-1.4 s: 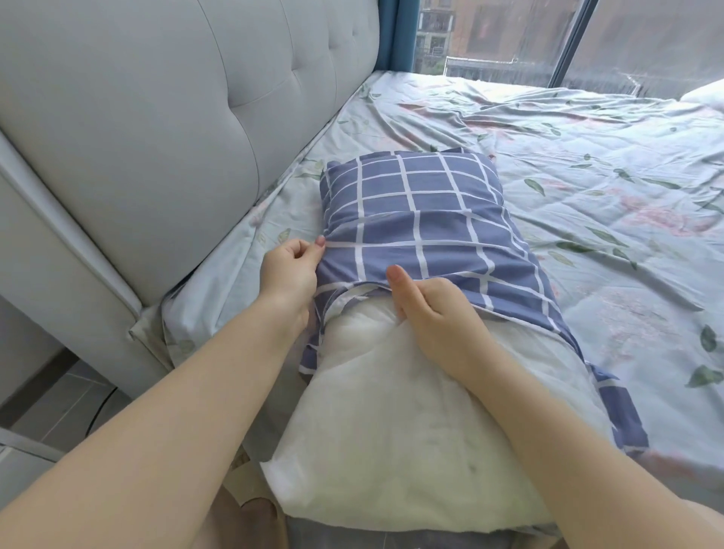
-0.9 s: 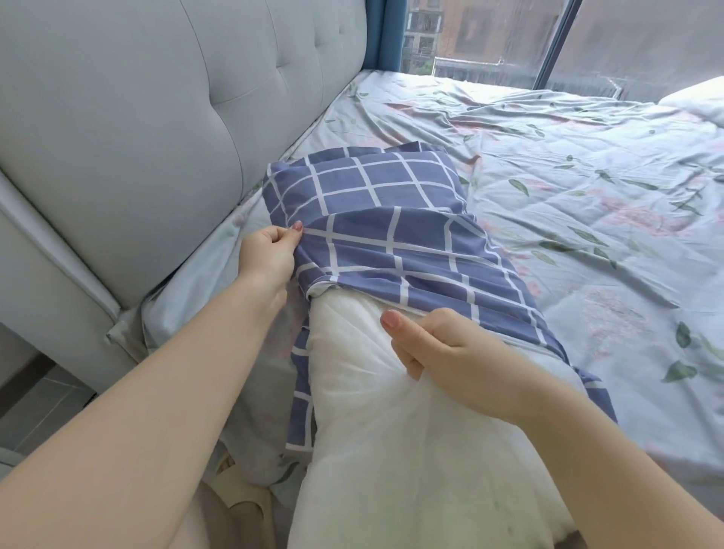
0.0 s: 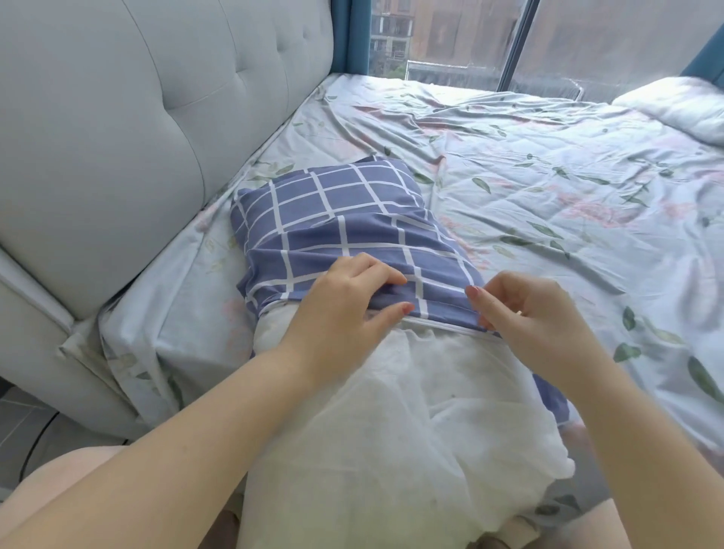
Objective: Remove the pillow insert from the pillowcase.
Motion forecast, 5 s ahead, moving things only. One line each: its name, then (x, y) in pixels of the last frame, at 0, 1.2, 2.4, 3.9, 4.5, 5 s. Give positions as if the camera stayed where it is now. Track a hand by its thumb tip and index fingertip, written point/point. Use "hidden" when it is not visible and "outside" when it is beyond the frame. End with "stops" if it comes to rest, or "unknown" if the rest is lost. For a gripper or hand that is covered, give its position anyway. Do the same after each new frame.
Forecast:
blue checked pillowcase: (345, 232) (361, 235) (366, 228) (378, 218) (367, 224) (377, 208)
white pillow insert: (396, 430) (400, 431) (394, 430) (388, 421) (374, 425) (370, 421)
left hand: (411, 302)/(404, 285) (454, 286)/(417, 289) (426, 259)/(403, 275) (410, 227)/(381, 256) (420, 244)/(379, 263) (428, 259)/(373, 254)
right hand: (470, 288)/(482, 315) (457, 324)/(456, 364) (444, 316)/(431, 334) (419, 335)/(441, 359) (403, 310)/(417, 333) (393, 307)/(429, 345)

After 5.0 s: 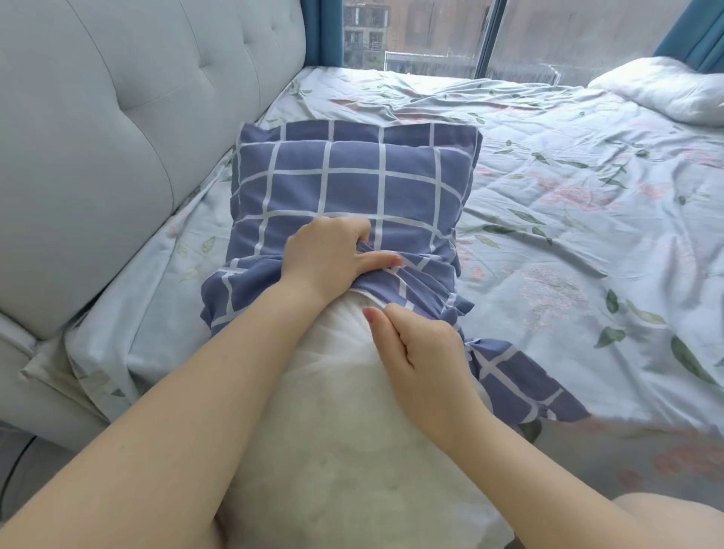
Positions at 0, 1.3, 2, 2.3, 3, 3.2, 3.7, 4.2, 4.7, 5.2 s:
blue checked pillowcase: (351, 204) (342, 221) (308, 194) (226, 119) (301, 201) (304, 253) (303, 249) (302, 254) (299, 246) (286, 243)
white pillow insert: (351, 430) (358, 408) (349, 378) (335, 315) (524, 282) (539, 318) (548, 326) (548, 310) (522, 312) (504, 308)
left hand: (406, 254)/(349, 252) (278, 233)/(251, 264) (251, 174)/(278, 200) (121, 140)/(204, 132) (352, 198)/(351, 200) (365, 277)/(360, 286) (363, 286)/(359, 288) (388, 281)/(357, 297) (325, 249)/(287, 279) (307, 254)/(262, 276)
right hand: (370, 309)/(408, 346) (402, 244)/(439, 285) (463, 280)/(446, 274) (487, 268)/(445, 276) (576, 107)/(579, 180) (481, 189)/(460, 236) (431, 309)/(422, 318) (440, 273)/(462, 319) (435, 300)/(492, 326) (430, 307)/(491, 329)

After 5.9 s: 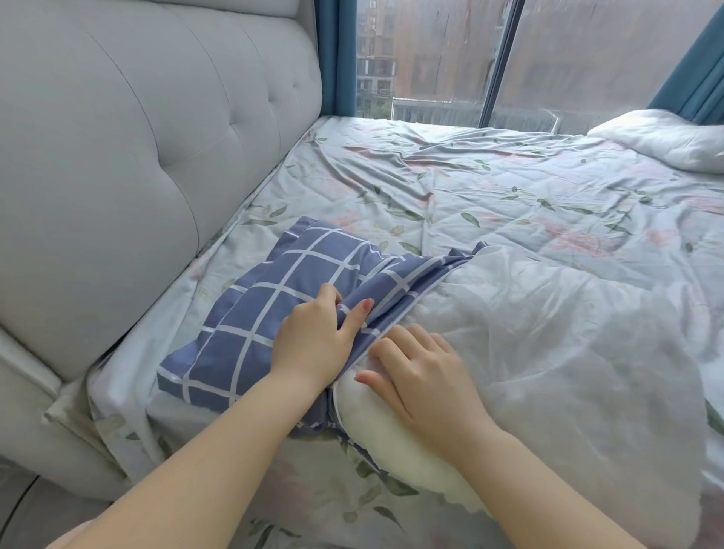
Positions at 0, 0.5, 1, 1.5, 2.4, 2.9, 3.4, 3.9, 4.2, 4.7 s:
blue checked pillowcase: (296, 294) (305, 278) (298, 291) (295, 313) (279, 311) (288, 311) (282, 313) (301, 283) (315, 270) (299, 303)
white pillow insert: (526, 374) (522, 372) (507, 377) (514, 382) (508, 378) (520, 374) (506, 369) (511, 366) (506, 369) (499, 374)
left hand: (367, 297)/(337, 312) (335, 285)/(300, 316) (304, 287)/(270, 315) (301, 317)/(282, 345) (320, 316)/(295, 348) (320, 302)/(289, 333) (355, 340)/(329, 335) (334, 298)/(306, 309) (298, 283)/(277, 299) (280, 283)/(272, 306)
right hand: (362, 355)/(386, 361) (373, 344)/(413, 378) (428, 345)/(478, 386) (398, 346)/(439, 375) (314, 412)/(359, 369) (349, 355)/(397, 349) (371, 296)/(401, 333) (404, 279)/(425, 321) (401, 302)/(427, 344) (385, 328)/(398, 369)

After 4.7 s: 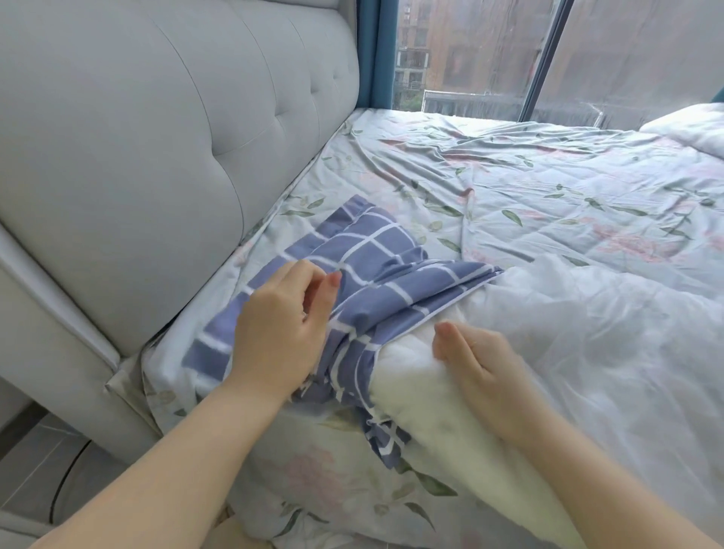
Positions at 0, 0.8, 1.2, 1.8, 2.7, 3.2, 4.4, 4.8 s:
blue checked pillowcase: (351, 294) (321, 290) (330, 283) (341, 253) (326, 288) (315, 295) (324, 316) (327, 323)
white pillow insert: (566, 379) (558, 401) (559, 413) (593, 420) (535, 404) (544, 402) stops
left hand: (334, 274)/(322, 297) (420, 287)/(408, 284) (470, 281)/(452, 269) (443, 242)/(397, 280) (359, 270)/(339, 258) (342, 282)/(316, 296) (298, 262)/(280, 306) (331, 297)/(310, 298)
right hand: (441, 324)/(448, 367) (503, 275)/(506, 324) (537, 271)/(491, 350) (569, 280)/(499, 374) (521, 275)/(558, 325) (392, 365)/(395, 336) (444, 316)/(476, 354) (428, 322)/(454, 346)

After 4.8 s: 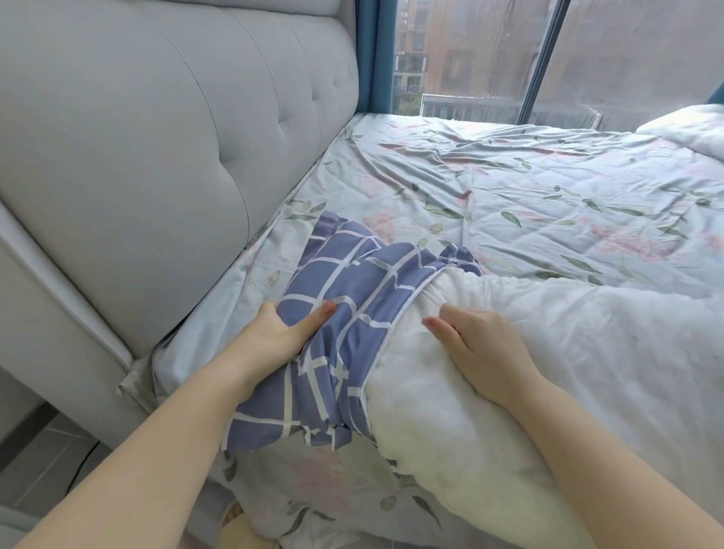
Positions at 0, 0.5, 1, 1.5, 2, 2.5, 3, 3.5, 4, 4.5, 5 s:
blue checked pillowcase: (334, 323) (340, 316) (366, 314) (392, 257) (404, 310) (418, 309) (416, 301) (419, 313) (418, 321) (412, 316) (420, 318)
white pillow insert: (543, 396) (546, 406) (559, 407) (614, 258) (585, 277) (587, 281) (591, 272) (593, 265) (589, 271) (601, 275) (603, 272)
left hand: (338, 297)/(317, 299) (351, 309)/(285, 266) (380, 314)/(323, 258) (399, 254)/(336, 217) (428, 335)/(354, 318) (432, 320)/(399, 366) (433, 343)/(426, 343) (355, 352)/(336, 337) (408, 341)/(366, 333) (439, 323)/(398, 358) (400, 316)/(374, 360)
right hand: (431, 320)/(457, 342) (584, 344)/(591, 301) (631, 365)/(684, 364) (674, 137)/outside (535, 322)/(526, 325) (541, 312)/(509, 352) (511, 300)/(524, 325) (563, 286)/(571, 306) (546, 300)/(557, 326) (529, 317)/(529, 342) (547, 304)/(552, 325)

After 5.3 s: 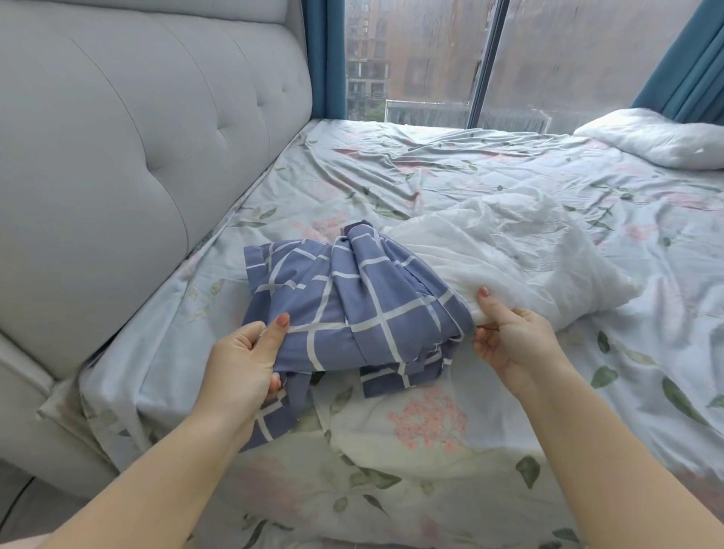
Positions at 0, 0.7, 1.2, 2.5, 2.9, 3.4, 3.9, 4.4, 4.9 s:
blue checked pillowcase: (351, 311) (351, 313) (343, 314) (341, 313) (327, 312) (317, 318) stops
white pillow insert: (509, 260) (514, 262) (512, 264) (506, 261) (500, 264) (496, 272) (501, 275) stops
left hand: (284, 312)/(272, 355) (315, 320)/(283, 347) (351, 323)/(320, 362) (315, 337)/(299, 367) (266, 330)/(251, 358) (365, 360)/(353, 386) (372, 333)/(371, 370) (357, 334)/(359, 371) (346, 331)/(355, 377)
right hand: (477, 287)/(481, 304) (476, 294)/(481, 313) (467, 302)/(473, 325) (469, 298)/(469, 298) (475, 291)/(476, 290) (436, 300)/(425, 333) (406, 331)/(413, 342) (422, 319)/(428, 327) (428, 312)/(433, 318)

